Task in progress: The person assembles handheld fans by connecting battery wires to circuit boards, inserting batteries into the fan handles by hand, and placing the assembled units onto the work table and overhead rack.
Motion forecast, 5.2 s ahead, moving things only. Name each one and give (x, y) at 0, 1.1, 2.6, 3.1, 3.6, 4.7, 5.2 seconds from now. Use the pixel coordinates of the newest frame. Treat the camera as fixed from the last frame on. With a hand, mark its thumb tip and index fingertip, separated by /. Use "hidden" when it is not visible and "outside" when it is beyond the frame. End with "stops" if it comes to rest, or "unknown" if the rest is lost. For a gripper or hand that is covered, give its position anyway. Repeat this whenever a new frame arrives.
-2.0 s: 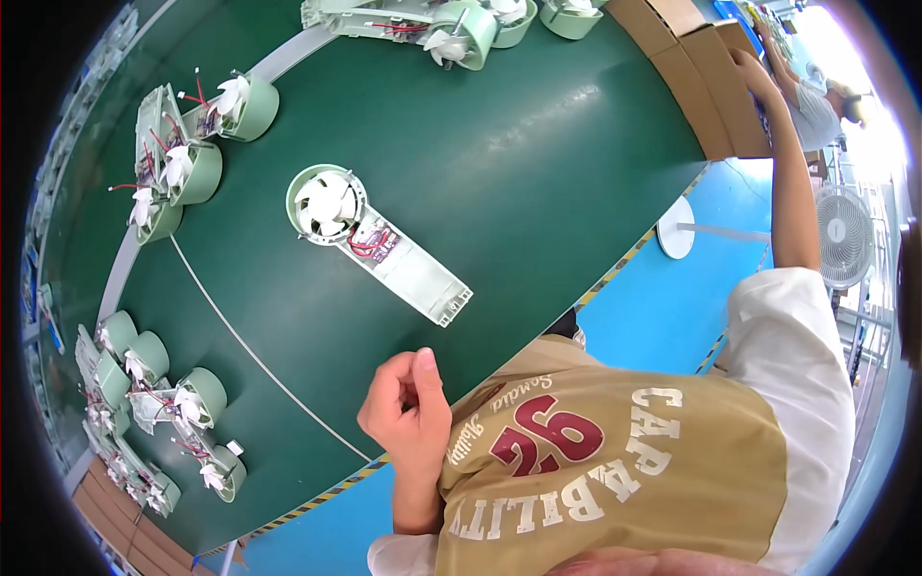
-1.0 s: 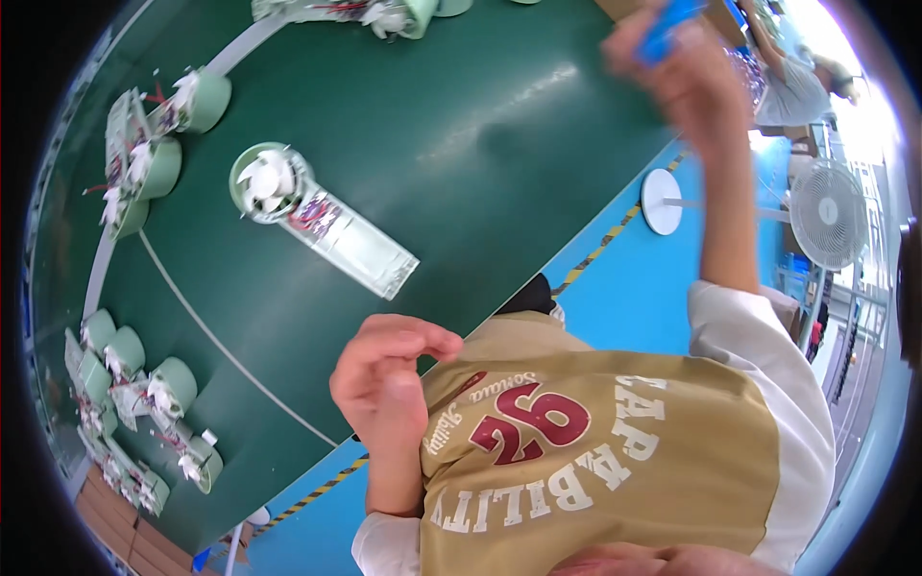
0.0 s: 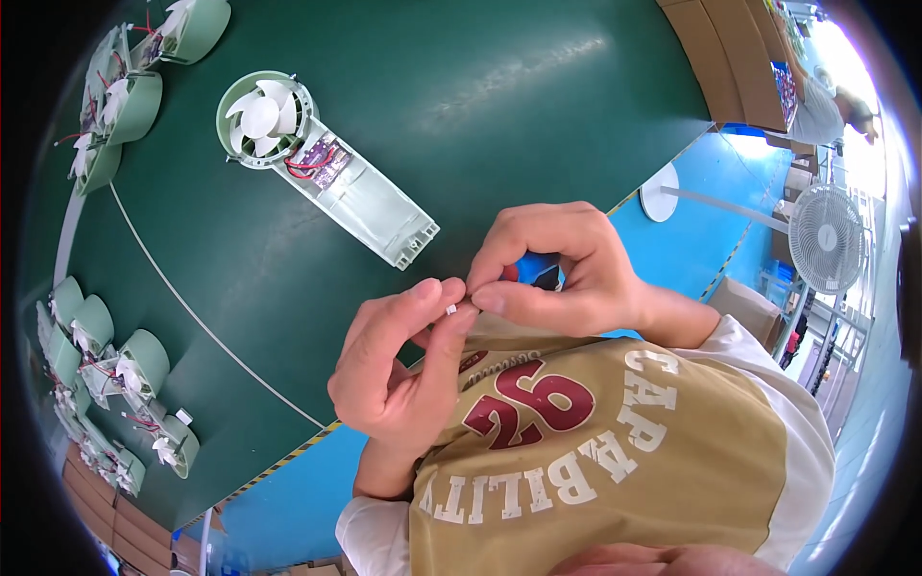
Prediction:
blue cylindrical battery with wires: (537, 269) (427, 120) hidden (388, 134) hidden hidden (447, 180)
left hand: (460, 306)/(430, 278) (397, 217)/(379, 229) (398, 210)/(391, 245) (407, 210)/(399, 248) (402, 207)/(394, 244) (404, 218)/(402, 236) (377, 211)/(395, 210)
right hand: (487, 304)/(485, 292) (394, 146)/(385, 139) (384, 139)/(369, 134) (392, 138)/(362, 131) (407, 145)/(371, 142) (425, 196)/(365, 154) (459, 209)/(425, 164)

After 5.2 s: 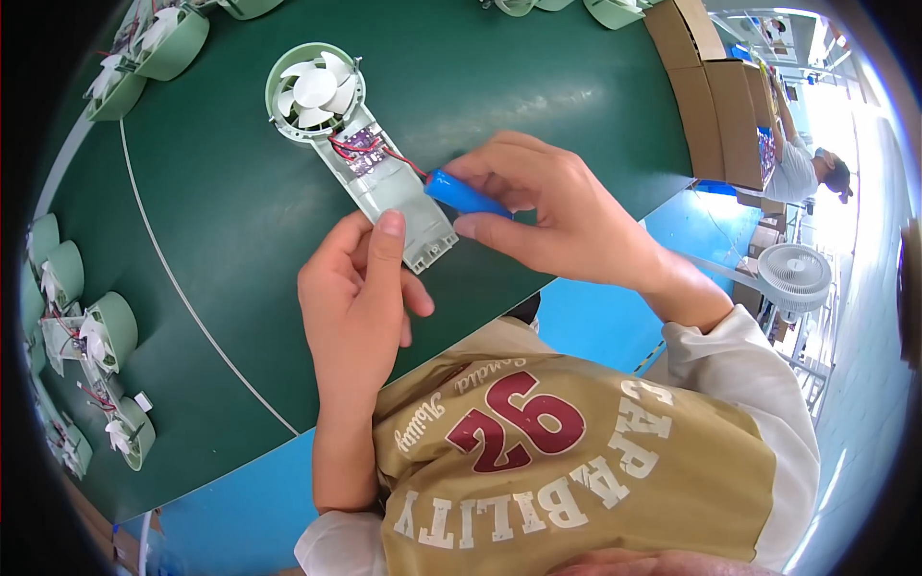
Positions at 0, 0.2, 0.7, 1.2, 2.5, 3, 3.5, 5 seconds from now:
pale green handheld fan with open handle: (360, 153) (370, 158) (376, 156) (374, 157) (376, 144) (374, 148) (378, 145) (351, 200)
blue cylindrical battery with wires: (467, 197) (469, 201) (446, 217) (437, 207) (418, 180) (426, 186) (420, 182) (393, 261)
left hand: (399, 214)/(410, 218) (406, 221)/(425, 229) (425, 223)/(435, 209) (430, 230)/(433, 204) (419, 218)/(441, 216) (420, 221)/(441, 213) (422, 221)/(442, 214) (325, 194)/(332, 202)
right hand: (474, 227)/(449, 179) (485, 224)/(470, 187) (476, 253)/(467, 214) (470, 244)/(464, 208) (449, 215)/(459, 201) (452, 211)/(452, 182) (448, 216)/(455, 194) (365, 212)/(352, 197)

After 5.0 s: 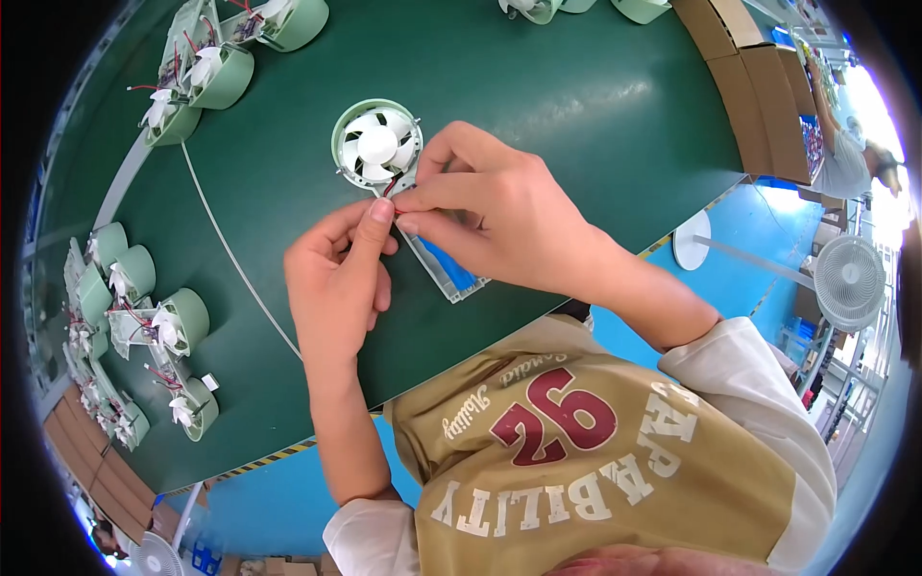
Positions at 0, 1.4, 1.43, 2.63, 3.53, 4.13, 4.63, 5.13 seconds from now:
pale green handheld fan with open handle: (408, 206) outside outside outside outside hidden hidden hidden
blue cylindrical battery with wires: (448, 261) outside outside outside outside hidden hidden hidden
pale green handheld fan with open handle: (265, 22) (265, 22) (265, 22) (345, 129) (421, 205) (438, 188) (431, 178) (425, 193)
right hand: (419, 218)/(407, 205) (439, 237)/(426, 203) (440, 237)/(427, 204) (525, 171)/(521, 153) (423, 211)/(432, 224) (457, 213)/(471, 229) (467, 212)/(480, 223) (445, 215)/(453, 223)

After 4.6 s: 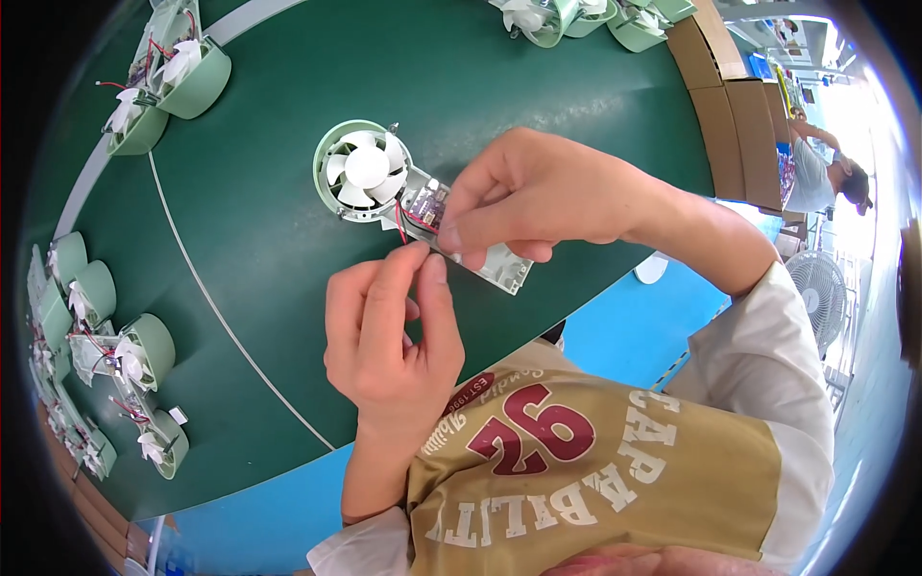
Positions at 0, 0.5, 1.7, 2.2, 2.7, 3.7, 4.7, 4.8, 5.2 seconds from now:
pale green handheld fan with open handle: (419, 206) (412, 222) (413, 227) (409, 227) (412, 223) (408, 226) (409, 222) stops
left hand: (432, 261)/(422, 253) (453, 273)/(435, 266) (447, 265)/(417, 264) (436, 256)/(430, 272) (430, 257)/(429, 271) (436, 270)/(420, 269) (450, 272)/(419, 272) (441, 268)/(427, 277) (442, 263)/(438, 277)
right hand: (456, 244)/(465, 254) (434, 247)/(439, 253) (436, 226)/(417, 217) (435, 223)/(415, 218) (443, 230)/(422, 221) (448, 246)/(437, 245) (441, 220)/(430, 210) (442, 217)/(431, 206) (447, 212)/(438, 198)

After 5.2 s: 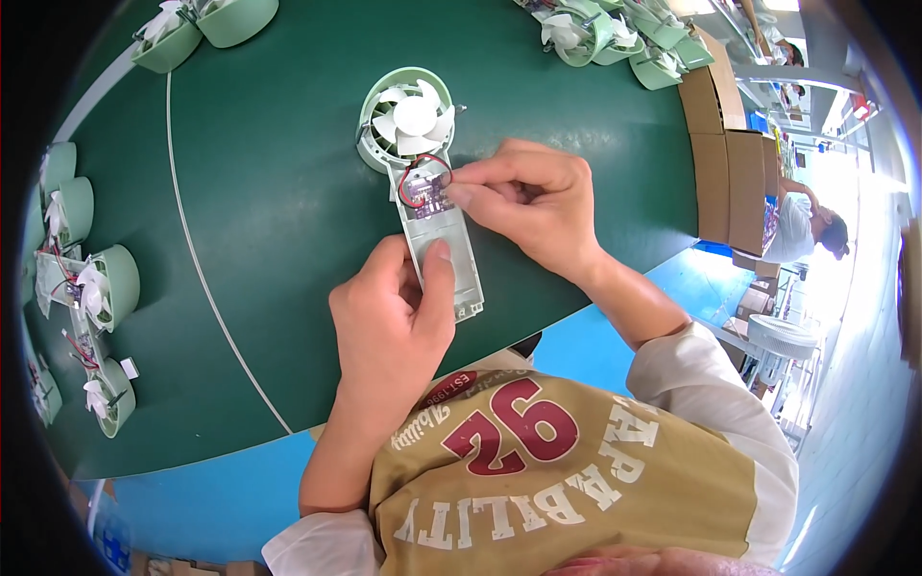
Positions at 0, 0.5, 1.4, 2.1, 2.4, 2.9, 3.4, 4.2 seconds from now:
pale green handheld fan with open handle: (425, 194) (427, 192) (406, 179) (420, 182) stops
blue cylindrical battery with wires: hidden hidden hidden hidden hidden (742, 158) (763, 146) (528, 294)
left hand: (442, 249)/(434, 264) (447, 248)/(437, 259) (421, 237)/(412, 228) (380, 253)/(355, 221) (386, 252)/(363, 223) (390, 250)/(373, 225) (370, 252)/(356, 226) (453, 312)/(449, 278)
right hand: (456, 200)/(450, 184) (467, 201)/(460, 183) (684, 99)/(683, 75) (743, 165)/(734, 170) (724, 138)/(724, 135) (726, 163)/(738, 163) (758, 146)/(755, 151) (532, 327)/(501, 295)

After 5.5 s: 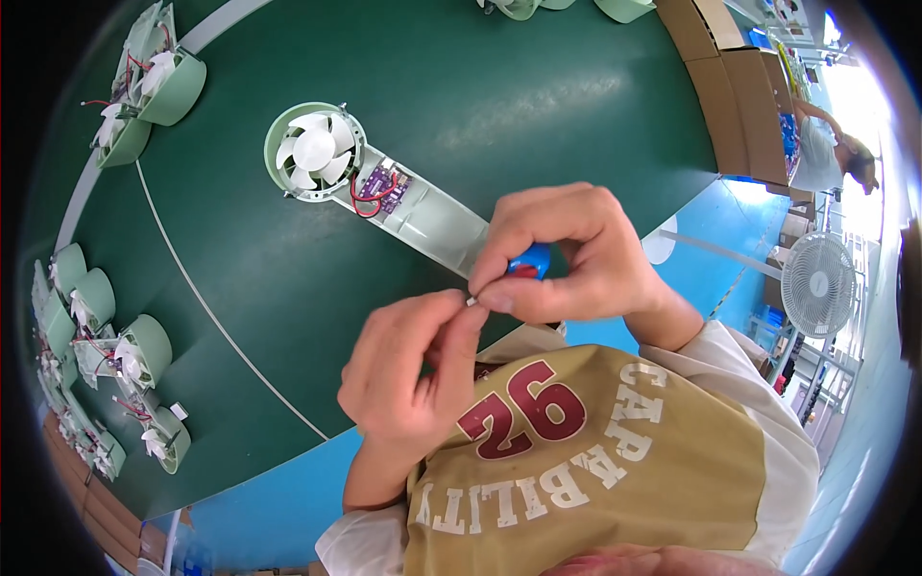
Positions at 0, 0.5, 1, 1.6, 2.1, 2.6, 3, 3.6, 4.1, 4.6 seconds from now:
blue cylindrical battery with wires: (527, 261) (466, 156) (460, 155) (466, 155) (469, 175) (463, 226) (455, 221) (497, 232) (453, 233) (440, 229)
left hand: (470, 300)/(437, 282) (445, 237)/(427, 241) (440, 234)/(428, 245) (444, 236)/(431, 249) (442, 237)/(431, 252) (439, 242)/(431, 257) (432, 240)/(425, 246) (407, 236)/(434, 227) (422, 236)/(440, 217) (422, 233)/(450, 243)
right hand: (492, 289)/(488, 279) (440, 175)/(429, 167) (435, 170)/(422, 164) (437, 176)/(426, 165) (444, 176)/(431, 170) (452, 201)/(427, 191) (459, 230)/(423, 189) (507, 262)/(481, 208) (471, 251)/(465, 221) (462, 255)/(465, 239)

